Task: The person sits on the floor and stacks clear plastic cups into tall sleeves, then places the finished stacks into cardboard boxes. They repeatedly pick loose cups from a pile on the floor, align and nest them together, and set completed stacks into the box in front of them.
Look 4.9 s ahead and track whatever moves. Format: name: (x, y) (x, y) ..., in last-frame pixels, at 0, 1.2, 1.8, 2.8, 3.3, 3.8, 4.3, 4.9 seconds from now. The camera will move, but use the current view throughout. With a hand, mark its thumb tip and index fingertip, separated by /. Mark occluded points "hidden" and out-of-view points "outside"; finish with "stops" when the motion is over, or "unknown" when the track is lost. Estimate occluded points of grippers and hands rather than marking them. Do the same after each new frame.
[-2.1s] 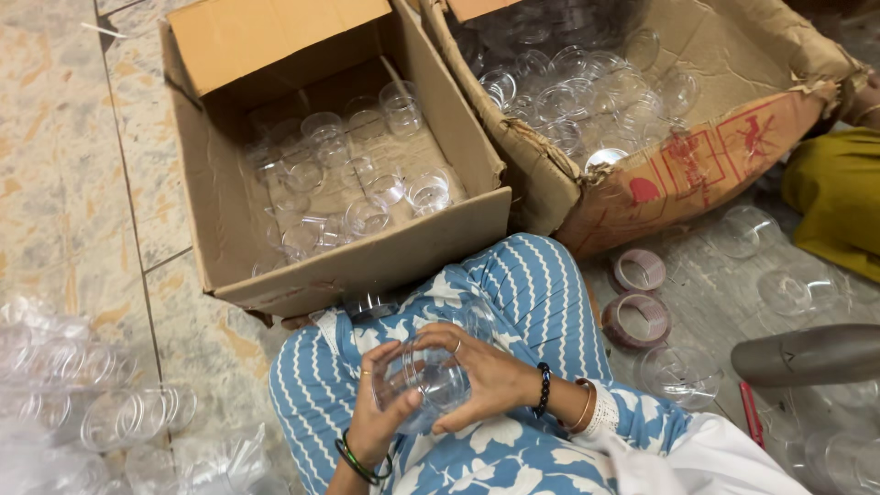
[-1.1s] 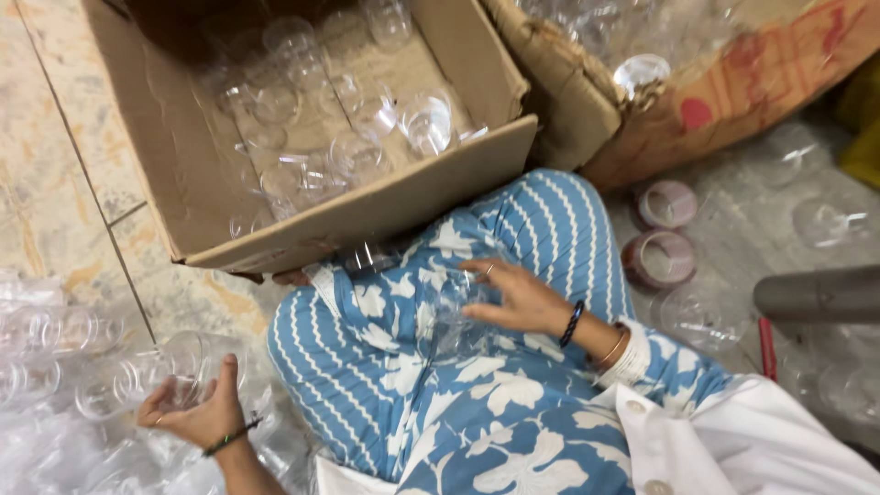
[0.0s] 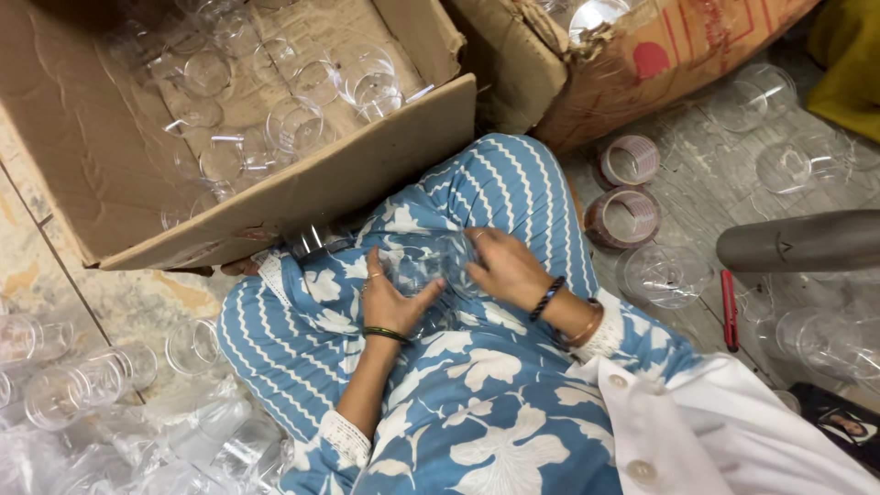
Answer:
clear plastic cup: (426, 267) (574, 226) (583, 235) (580, 226) (601, 206) (561, 207) (565, 208) (568, 205)
left hand: (441, 285)/(373, 248) (552, 273)/(556, 176) (572, 277)/(576, 187) (576, 271)/(586, 192) (608, 215)/(594, 148) (572, 185)/(547, 177) (580, 181)/(549, 172) (589, 180)/(553, 174)
right hand: (468, 263)/(464, 227) (574, 269)/(585, 177) (572, 275)/(580, 196) (578, 247)/(582, 185) (583, 249)/(603, 196) (555, 236)/(577, 188) (562, 233)/(572, 191) (568, 230)/(576, 190)

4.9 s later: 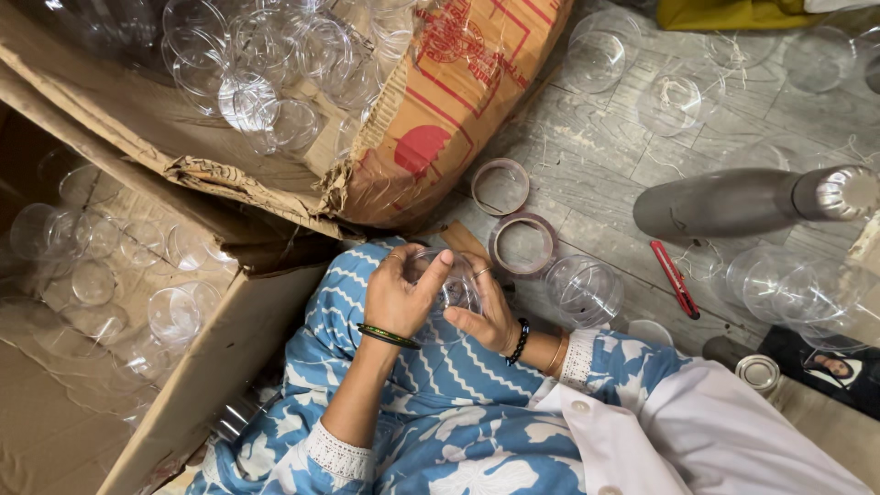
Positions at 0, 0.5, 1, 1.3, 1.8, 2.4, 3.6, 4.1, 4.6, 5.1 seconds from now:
clear plastic cup: (445, 283) (443, 281) (441, 283) (441, 280) (443, 280) (440, 284) outside outside outside outside
left hand: (448, 258)/(422, 252) (442, 254)/(421, 250) (440, 256)/(418, 251) (440, 253)/(419, 250) (440, 253)/(421, 250) (432, 265)/(419, 250) (214, 494)/outside outside outside (272, 370)/(250, 385)
right hand: (452, 315)/(453, 255) (449, 313)/(450, 254) (447, 313)/(452, 255) (447, 311)/(451, 254) (449, 311)/(451, 254) (444, 318)/(451, 254) (324, 447)/(272, 419) (291, 441)/(254, 420) (286, 404)/(239, 371) (319, 390)/(311, 367)

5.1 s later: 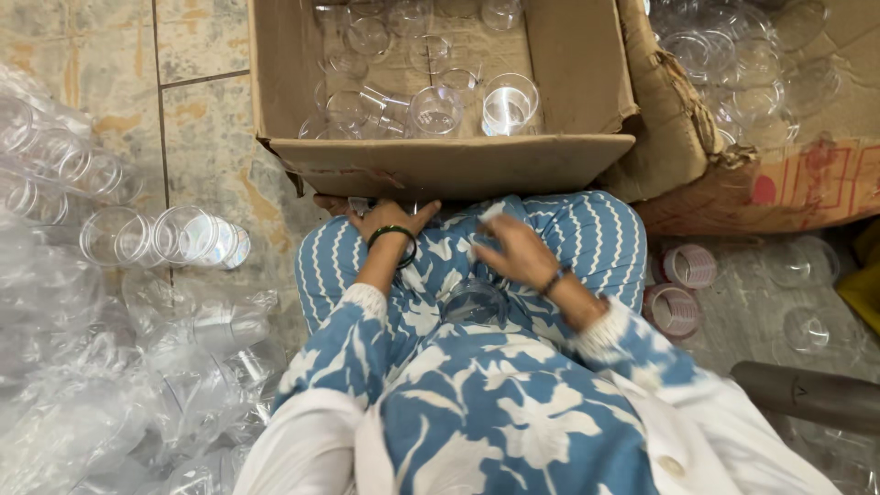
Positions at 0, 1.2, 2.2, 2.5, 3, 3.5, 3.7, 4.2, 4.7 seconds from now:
clear plastic cup: hidden (443, 201) (514, 316) (513, 320) (458, 290) (96, 230) (79, 236) (87, 233) (87, 233)
clear round plastic lid: hidden hidden hidden hidden hidden hidden hidden (468, 305) (584, 242)
left hand: (437, 208)/(391, 201) (459, 240)/(427, 177) (517, 351)/(496, 265) (511, 358)/(496, 265) (459, 317)/(417, 257) (68, 212)/(54, 257) (51, 226)/(75, 270) (219, 194)/(172, 193) (452, 136)/(448, 83)
right hand: (476, 250)/(481, 233) (555, 281)/(584, 234) (513, 353)/(516, 263) (507, 355)/(507, 271) (472, 293)/(467, 248) (480, 263)/(484, 225) (514, 259)/(518, 235) (474, 288)/(473, 280) (562, 269)/(587, 243)

